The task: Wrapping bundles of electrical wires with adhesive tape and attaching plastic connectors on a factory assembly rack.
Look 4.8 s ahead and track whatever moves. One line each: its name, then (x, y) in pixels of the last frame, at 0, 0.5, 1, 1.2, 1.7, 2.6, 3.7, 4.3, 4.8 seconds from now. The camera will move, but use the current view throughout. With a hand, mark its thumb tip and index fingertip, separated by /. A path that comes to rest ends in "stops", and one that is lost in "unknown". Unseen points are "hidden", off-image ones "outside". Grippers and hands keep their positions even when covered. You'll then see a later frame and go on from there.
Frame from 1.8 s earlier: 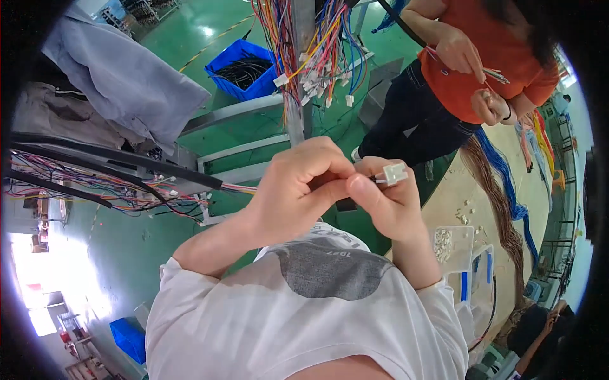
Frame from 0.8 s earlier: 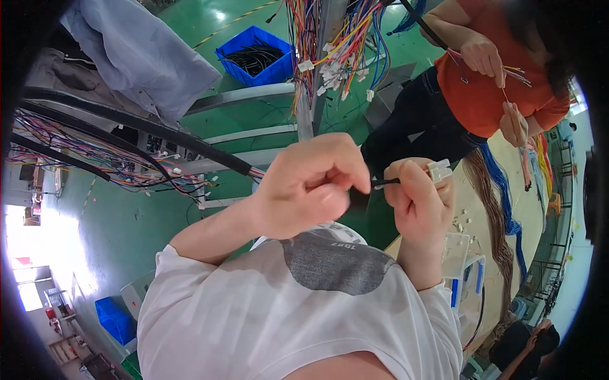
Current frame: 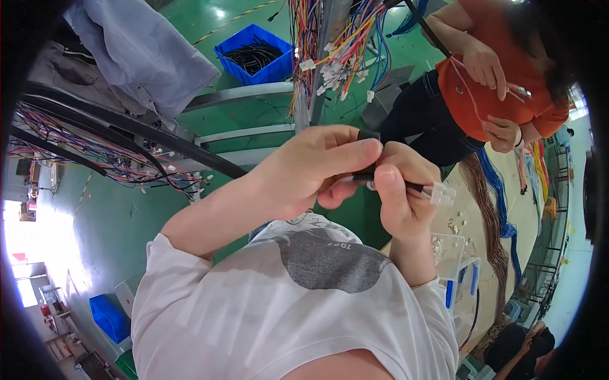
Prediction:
black electrical tape roll: (368, 138) (369, 189) (346, 136) (348, 226) (304, 127) (341, 140) (368, 153) (315, 170) (292, 177)
black-sleeved wire harness with white connectors: (240, 174) (257, 168) (240, 175) (259, 176) (293, 224) (309, 144) (317, 177) (318, 122) (224, 134)
left hand: (378, 155)/(380, 147) (356, 240)/(373, 177) (368, 206)/(374, 141) (347, 266)/(370, 188) (315, 166)/(319, 108) (316, 115)/(306, 110) (310, 145)/(307, 145) (317, 119)/(309, 125) (338, 119)/(335, 128)
right hand: (386, 167)/(386, 184) (417, 161)/(406, 193) (432, 170)/(415, 204) (439, 160)/(429, 200) (374, 143)/(358, 164) (321, 146)/(341, 126) (353, 161)/(351, 158) (359, 159)/(351, 164) (296, 154)/(288, 168)

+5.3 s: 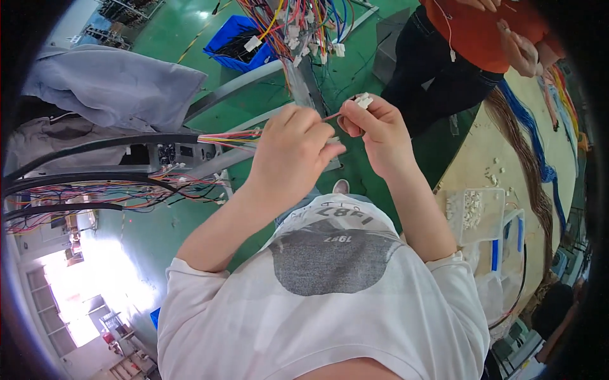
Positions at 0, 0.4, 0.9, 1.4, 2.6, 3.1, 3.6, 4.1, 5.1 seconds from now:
black electrical tape roll: (354, 101) (361, 106) (369, 143) (369, 143) (346, 165) (346, 174) (341, 128) (313, 148) (354, 121)
black-sleeved wire harness with white connectors: (200, 139) (199, 157) (204, 184) (205, 185) (193, 175) (193, 175) (206, 177) (198, 187) (232, 180)
left hand: (330, 149)/(327, 133) (327, 139)/(329, 127) (343, 155)/(360, 131) (347, 162)/(368, 125) (338, 143)/(336, 147) (342, 152)/(337, 140) (359, 157)/(345, 111) (337, 186)/(341, 118) (376, 158)/(377, 120)
right hand: (352, 104)/(350, 116) (362, 108)/(354, 117) (372, 152)/(356, 121) (379, 146)/(398, 78) (357, 156)/(352, 132) (361, 132)/(357, 136) (362, 129)/(362, 103) (370, 131)/(383, 111) (392, 133)/(394, 121)

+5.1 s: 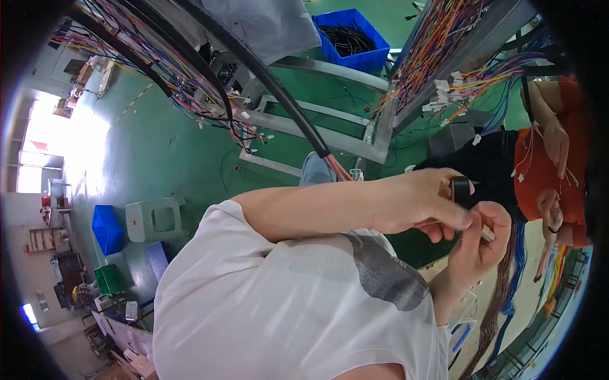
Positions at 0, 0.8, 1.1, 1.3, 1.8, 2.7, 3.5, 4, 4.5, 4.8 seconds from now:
black electrical tape roll: (461, 190) (451, 209) (447, 216) (456, 198) (458, 243) (434, 216) hidden hidden hidden (445, 188)
black-sleeved wire harness with white connectors: (325, 155) (325, 145) (336, 140) (338, 159) (367, 152) (389, 161) (413, 168) (422, 165) (366, 194) (396, 193)
left hand: (466, 225)/(468, 198) (458, 217)/(455, 210) (441, 225)/(453, 197) (459, 222)/(456, 207) (449, 271)/(475, 199) (435, 230)/(455, 175) (426, 146)/(416, 146) (417, 189)/(406, 171) (371, 168)/(355, 153) (400, 189)/(385, 190)
right hand: (475, 214)/(482, 209) (485, 210)/(488, 205) (470, 210)/(462, 223) (474, 209)/(462, 219) (491, 213)/(481, 222) (481, 197)/(469, 210) (419, 182)/(434, 169) (409, 206)/(416, 205) (426, 229)/(422, 230) (427, 204)/(425, 196)

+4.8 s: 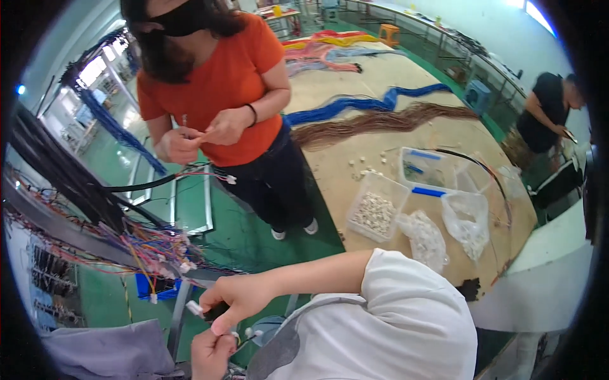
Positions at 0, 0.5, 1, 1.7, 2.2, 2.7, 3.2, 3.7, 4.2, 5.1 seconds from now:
black electrical tape roll: (216, 312) (234, 304) (246, 299) (224, 297) (227, 282) (233, 299) (223, 292) (221, 293) (215, 312) (220, 308)
black-sleeved wire harness with white connectors: (224, 347) (189, 372) outside (189, 375) (181, 371) (178, 369) (190, 371) (194, 371) stops
left hand: (227, 336)/(229, 345) (222, 328)/(218, 333) (193, 328)/(188, 339) (234, 327)/(226, 327) (218, 314)/(214, 313) (221, 322)/(219, 318) (231, 315)/(230, 310) (223, 316)/(209, 297) (207, 315)/(207, 303) (209, 322)/(209, 311)
right hand: (222, 335)/(225, 325) (204, 305)/(215, 307) (235, 293)/(242, 301) (225, 308)/(230, 307) (224, 289)/(211, 275) (243, 317)/(230, 302) (224, 301)/(226, 297) (221, 289)/(219, 294) (226, 315)/(194, 284) (221, 317)/(196, 284)

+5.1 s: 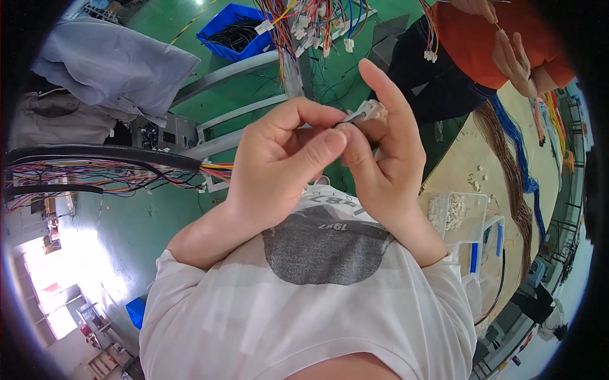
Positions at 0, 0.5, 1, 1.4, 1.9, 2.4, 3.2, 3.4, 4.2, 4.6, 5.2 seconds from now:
black electrical tape roll: (354, 131) (339, 166) (322, 164) (310, 163) (296, 162) (304, 166) (317, 175) (319, 169) (279, 152) (325, 188) (323, 117)
black-sleeved wire harness with white connectors: (201, 166) (189, 148) (233, 146) (250, 149) (204, 171) (205, 157) (212, 170) (193, 174) (196, 182) (193, 177) (204, 163)
left hand: (332, 131)/(341, 119) (330, 137)/(332, 127) (305, 137)/(296, 124) (314, 134)/(306, 96) (268, 115)/(287, 114) (309, 140)/(298, 132) (282, 140)/(301, 140) (308, 161)/(308, 152) (303, 173)/(314, 128) (323, 177)/(317, 172) (336, 150)/(322, 109)
right hand: (339, 140)/(363, 78) (371, 126)/(359, 96) (321, 140)/(312, 126) (318, 137)/(309, 119) (312, 131)/(311, 118) (311, 143)/(305, 127) (334, 138)/(325, 123) (332, 149)/(323, 136) (355, 143)/(348, 133) (340, 156)/(338, 122) (344, 130)/(353, 138)

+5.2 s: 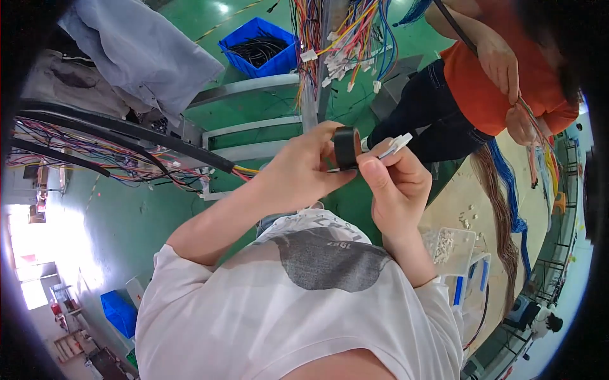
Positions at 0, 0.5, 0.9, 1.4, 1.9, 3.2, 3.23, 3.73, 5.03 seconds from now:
black electrical tape roll: (347, 147) (336, 164) (353, 145) (353, 165) (344, 136) hidden hidden hidden (292, 170)
black-sleeved wire harness with white connectors: (233, 169) (244, 167) (242, 172) (248, 166) (244, 176) (300, 168) (302, 167) (296, 178) (202, 153)
left hand: (355, 178)/(347, 140) (354, 185)/(358, 133) (368, 174)/(361, 125) (356, 169)/(355, 142) (358, 159)/(370, 135) (324, 156)/(308, 149) (324, 161)/(306, 153) (244, 109)/(233, 123) (320, 117)/(308, 150)
right hand: (367, 162)/(374, 169) (400, 142)/(395, 151) (394, 145)/(389, 156) (410, 129)/(400, 138) (409, 140)/(402, 148) (318, 183)/(327, 181) (319, 185)/(328, 183) (385, 189)/(381, 198) (290, 153)/(281, 162)

